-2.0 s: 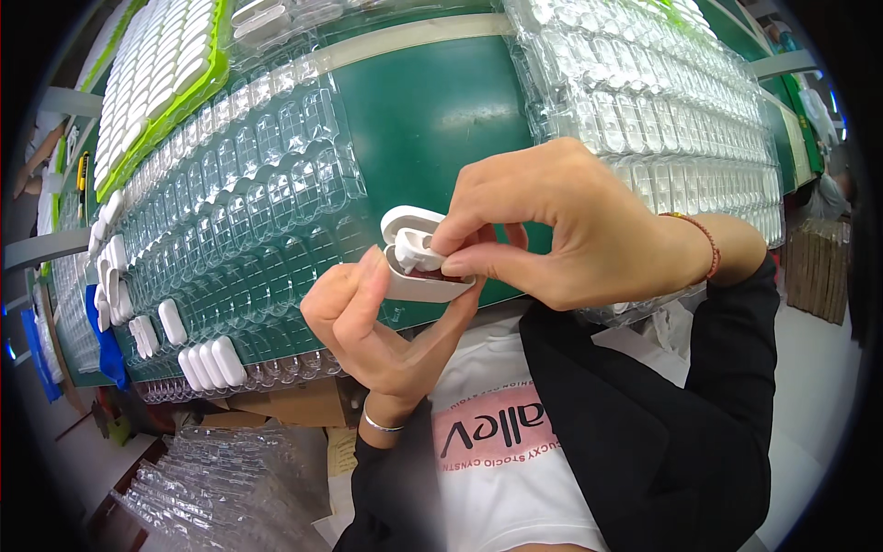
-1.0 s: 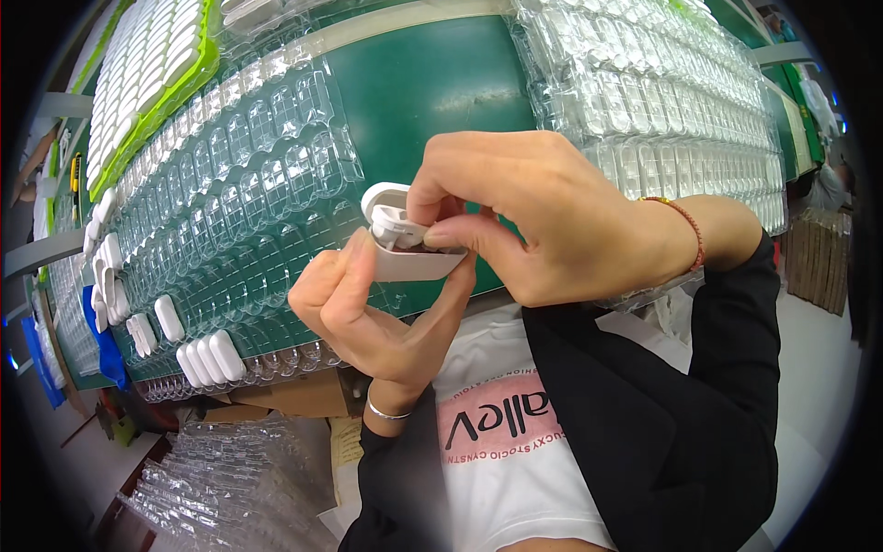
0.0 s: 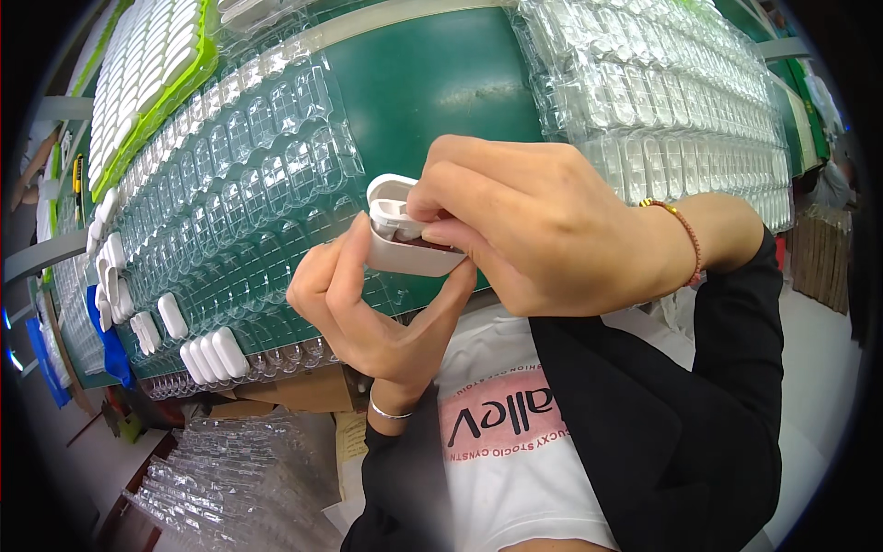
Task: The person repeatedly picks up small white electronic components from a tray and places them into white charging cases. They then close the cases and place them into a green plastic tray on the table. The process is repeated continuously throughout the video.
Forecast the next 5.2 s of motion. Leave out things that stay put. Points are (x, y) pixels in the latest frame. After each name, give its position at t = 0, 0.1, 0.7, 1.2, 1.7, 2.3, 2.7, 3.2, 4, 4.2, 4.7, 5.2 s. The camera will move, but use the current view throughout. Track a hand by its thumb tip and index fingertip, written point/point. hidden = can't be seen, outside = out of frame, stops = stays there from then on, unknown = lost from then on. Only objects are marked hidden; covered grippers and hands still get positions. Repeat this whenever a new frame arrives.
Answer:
white earbud charging case: (411, 244) (409, 244) (409, 243) (407, 236) (459, 284) (458, 371) (478, 334) (499, 334) (508, 341) (499, 340) (507, 333) (482, 311)
white earbud insert with electronics: (396, 219) (398, 216) (392, 225) (392, 220) (449, 304) (482, 323) (498, 333) (511, 340) (508, 347) (506, 349) hidden hidden
left hand: (456, 247)/(362, 220) (454, 246)/(360, 219) (454, 241)/(362, 217) (454, 236)/(358, 208) (514, 262)/(374, 285) (445, 384)/(446, 352) (471, 339)/(469, 319) (494, 352)/(502, 337) (487, 381)/(449, 296) (438, 343)/(436, 289) (431, 415)/(412, 320) (467, 327)/(442, 281)
right hand: (443, 224)/(439, 215) (445, 224)/(441, 214) (441, 227)/(434, 223) (440, 221)/(430, 218) (498, 306)/(455, 317) (492, 373)/(471, 352) (495, 334)/(487, 321) (518, 364)/(518, 340) (518, 369)/(506, 336) (515, 368)/(507, 335) (504, 358)/(497, 321) (514, 325)/(484, 295)

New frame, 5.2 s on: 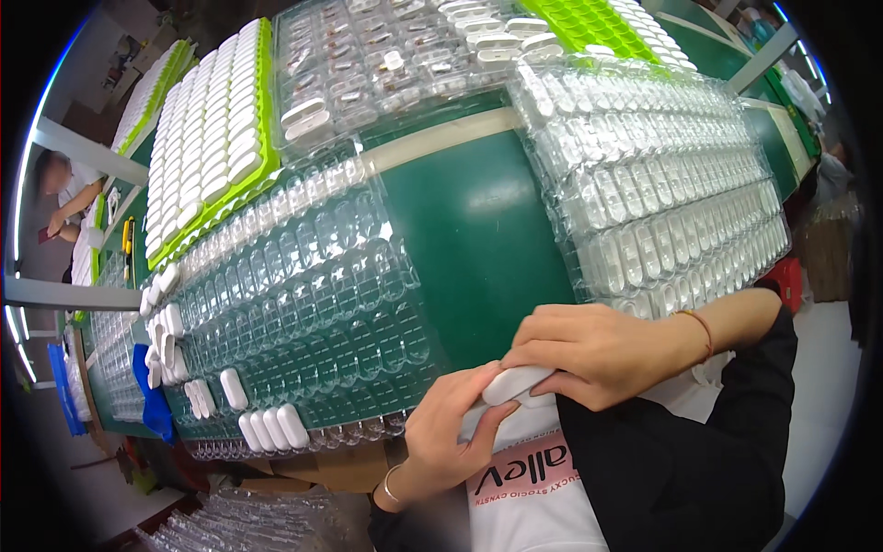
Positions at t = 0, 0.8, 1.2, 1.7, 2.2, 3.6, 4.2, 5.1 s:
white earbud charging case: (517, 384) (625, 59) hidden hidden hidden hidden hidden hidden
white charging case shell: (233, 389) (233, 389) (233, 389) (233, 389) (317, 386) (505, 348) (554, 325) (541, 353)
white charging case lid: (630, 326) (630, 326) (630, 326) (630, 326) (630, 326) (629, 327) (602, 299) (551, 260)
left hand: (507, 398)/(487, 364) (409, 361)/(408, 343) (283, 393)/(278, 365) (231, 406)/(215, 404) (326, 391)/(292, 369) (526, 363)/(488, 320) (568, 348)/(544, 302) (535, 345)/(527, 327)
right hand: (542, 392)/(518, 371) (635, 62)/(628, 53) (625, 34)/(624, 30) (598, 162)/(577, 151) (673, 210)/(665, 209) (630, 352)/(640, 338) (617, 316)/(612, 287) (559, 251)/(528, 219)

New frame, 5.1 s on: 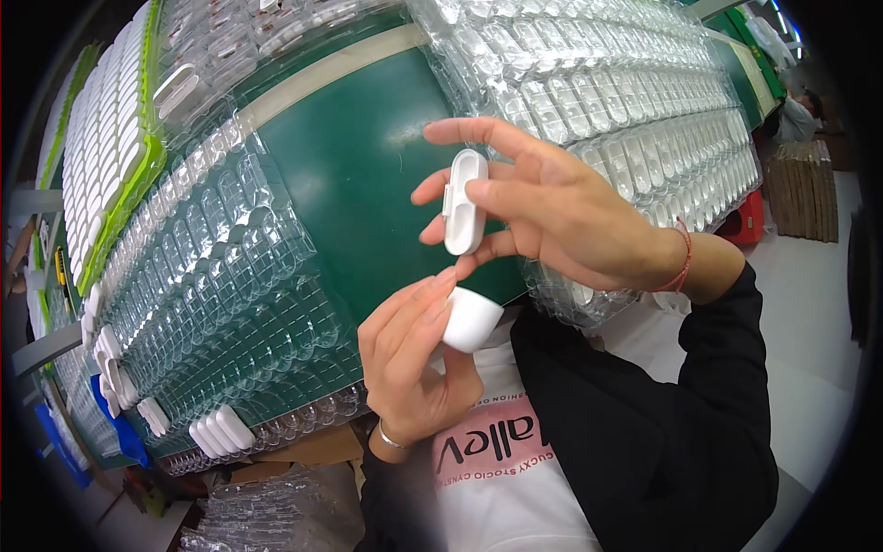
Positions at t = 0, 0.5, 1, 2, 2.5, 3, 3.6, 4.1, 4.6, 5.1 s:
white charging case shell: (469, 320) (404, 291) (408, 285) (422, 276) (422, 278) (430, 285) (429, 285) (429, 273) (407, 305) (396, 308)
white charging case lid: (465, 203) (456, 237) (456, 235) (444, 240) (442, 238) (438, 227) (448, 243) (419, 233) (403, 272) (391, 275)
left hand: (460, 313)/(439, 299) (428, 310)/(372, 265) (427, 307)/(381, 254) (421, 297)/(382, 244) (427, 301)/(388, 247) (446, 305)/(397, 257) (440, 308)/(374, 254) (458, 292)/(385, 255) (437, 315)/(346, 292) (431, 319)/(327, 295)
right hand: (472, 191)/(432, 150) (467, 272)/(396, 221) (474, 266)/(384, 222) (477, 255)/(399, 199) (469, 261)/(387, 201) (474, 267)/(384, 224) (458, 265)/(413, 232) (433, 298)/(457, 285) (264, 5)/outside (259, 7)/(265, 14)

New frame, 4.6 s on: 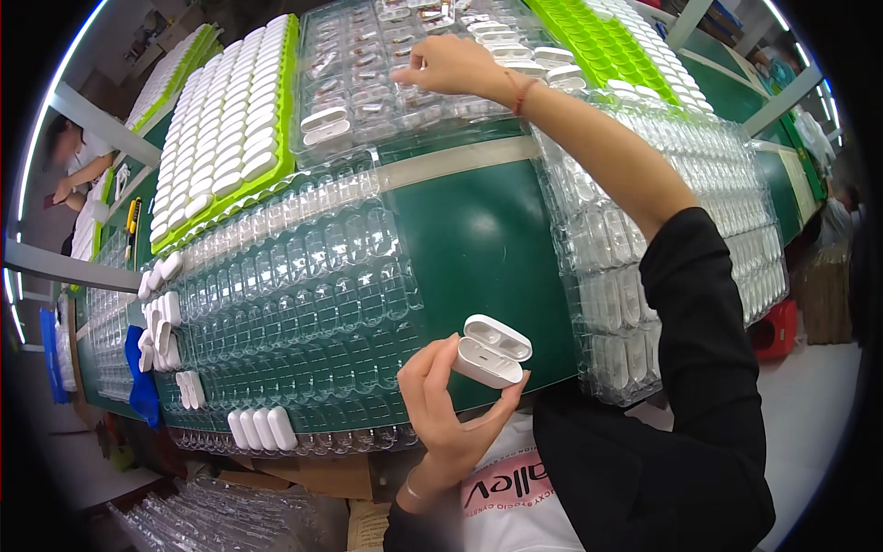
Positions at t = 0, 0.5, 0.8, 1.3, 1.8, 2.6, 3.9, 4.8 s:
white charging case shell: (488, 364) (478, 364) (486, 366) (499, 369) (495, 369) (482, 359) (464, 353) (474, 357)
white charging case lid: (498, 337) (489, 337) (497, 339) (511, 341) (507, 342) (493, 331) (458, 315) (468, 317)
white earbud insert with electronics: (406, 77) (428, 99) (464, 176) (517, 260) (505, 269) (500, 298) (468, 343) (482, 354)
left hand: (511, 376)/(458, 341) (505, 378)/(444, 339) (516, 378)/(457, 340) (527, 381)/(472, 344) (525, 381)/(469, 345) (505, 371)/(449, 335) (490, 352)/(431, 332) (498, 352)/(441, 338)
right hand: (411, 78)/(424, 74) (431, 93)/(427, 96) (468, 170)/(454, 170) (515, 229)/(478, 241) (510, 237)/(475, 255) (509, 294)/(485, 283) (496, 348)/(483, 345) (505, 346)/(494, 345)

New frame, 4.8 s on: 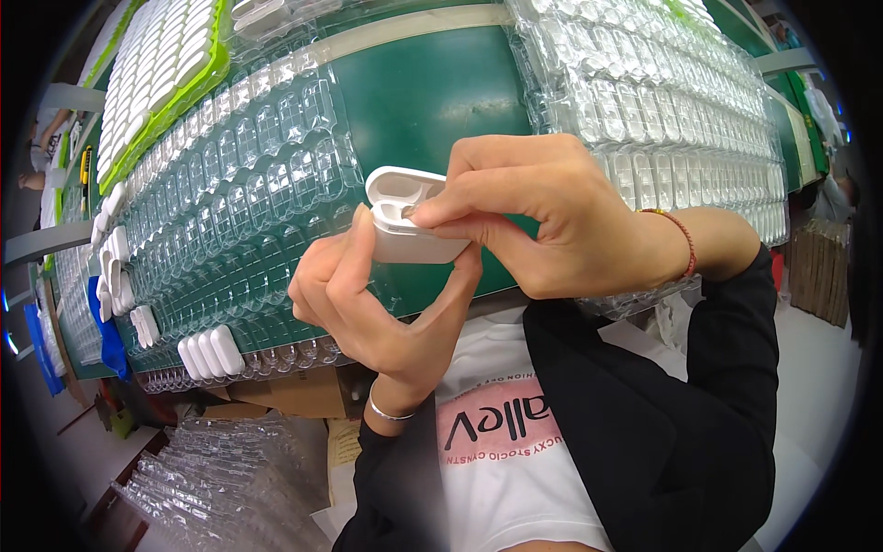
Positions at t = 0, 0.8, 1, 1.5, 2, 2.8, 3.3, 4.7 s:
white charging case shell: (417, 240) (438, 294) (468, 331) (449, 388) (477, 355) (509, 353) (501, 357) (373, 215)
white charging case lid: (407, 186) (448, 238) (478, 306) (447, 381) (476, 349) (495, 334) (488, 334) (336, 207)
white earbud insert with electronics: (397, 215) (434, 290) (453, 339) hidden hidden (508, 350) (501, 356) (371, 208)
left hand: (453, 238)/(364, 211) (506, 277)/(381, 280) (492, 393)/(396, 304) (434, 399)/(439, 365) (474, 359)/(471, 345) (421, 365)/(447, 323) (451, 359)/(473, 323) (345, 224)/(376, 194)
right hand: (457, 223)/(440, 222) (490, 299)/(442, 290) (491, 342)/(469, 316) (474, 391)/(451, 372) (499, 348)/(483, 340) (518, 365)/(504, 342) (507, 372)/(496, 331) (406, 213)/(370, 171)

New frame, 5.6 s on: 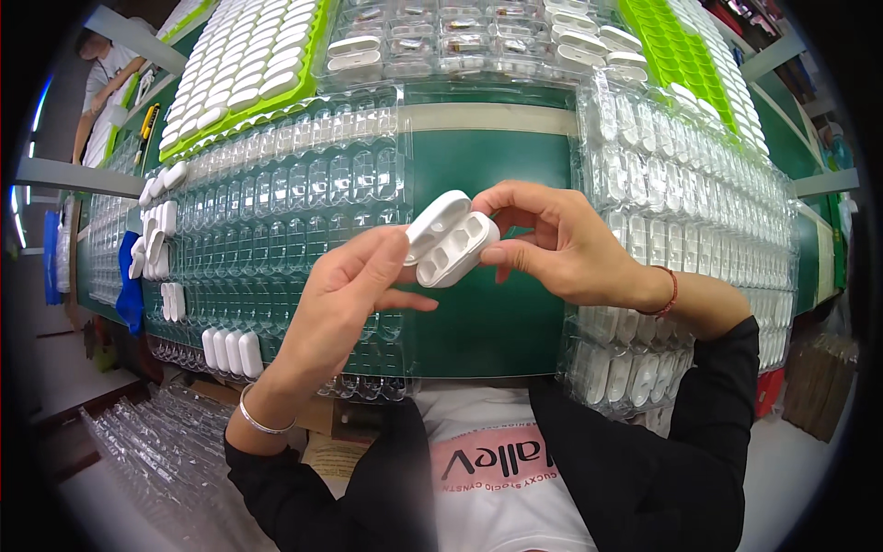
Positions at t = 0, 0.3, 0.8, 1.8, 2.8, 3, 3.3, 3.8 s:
white charging case shell: (459, 251) (452, 235) (458, 168) (667, 81) hidden hidden hidden hidden
white charging case lid: (435, 226) (443, 222) (456, 158) (667, 77) hidden hidden hidden hidden
white charging case shell: (167, 301) (167, 301) (167, 301) (167, 301) (167, 301) (170, 298) (156, 301) (405, 298)
left hand: (398, 237)/(434, 233) (439, 264)/(434, 220) (435, 197)/(434, 140) (232, 282)/(231, 249) (167, 321)/(162, 316) (168, 307)/(161, 301) (155, 308)/(148, 303) (378, 322)/(372, 294)
right hand: (484, 257)/(464, 223) (484, 249)/(472, 206) (487, 173)/(470, 139) (676, 80)/(669, 70) (656, 119)/(640, 102) (661, 134)/(648, 119) (660, 135)/(646, 118) (429, 313)/(406, 268)

